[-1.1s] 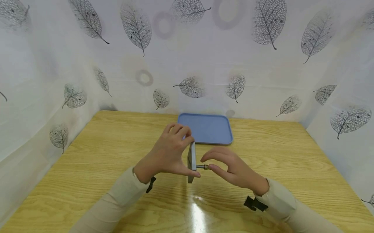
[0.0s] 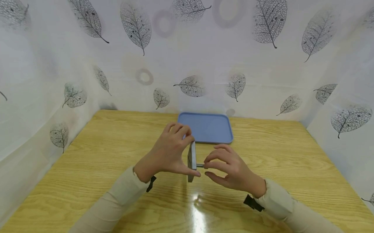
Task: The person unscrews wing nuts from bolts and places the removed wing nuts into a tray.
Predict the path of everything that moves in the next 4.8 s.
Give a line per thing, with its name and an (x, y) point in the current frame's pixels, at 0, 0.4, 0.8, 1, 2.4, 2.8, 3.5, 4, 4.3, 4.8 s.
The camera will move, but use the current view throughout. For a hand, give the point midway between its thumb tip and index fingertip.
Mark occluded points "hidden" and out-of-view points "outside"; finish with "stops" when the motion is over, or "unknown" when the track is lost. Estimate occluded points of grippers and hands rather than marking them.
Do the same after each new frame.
right hand: (205, 171) (205, 161) (203, 166) (203, 167) (204, 166) (204, 169) (204, 169) (205, 165) (204, 167) (205, 169)

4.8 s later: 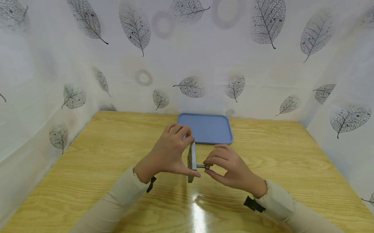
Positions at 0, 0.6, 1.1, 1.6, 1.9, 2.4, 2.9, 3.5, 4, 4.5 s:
right hand: (204, 169) (204, 168) (207, 162) (206, 164) (205, 167) (204, 168) (205, 165) (204, 166) (205, 170) (205, 171)

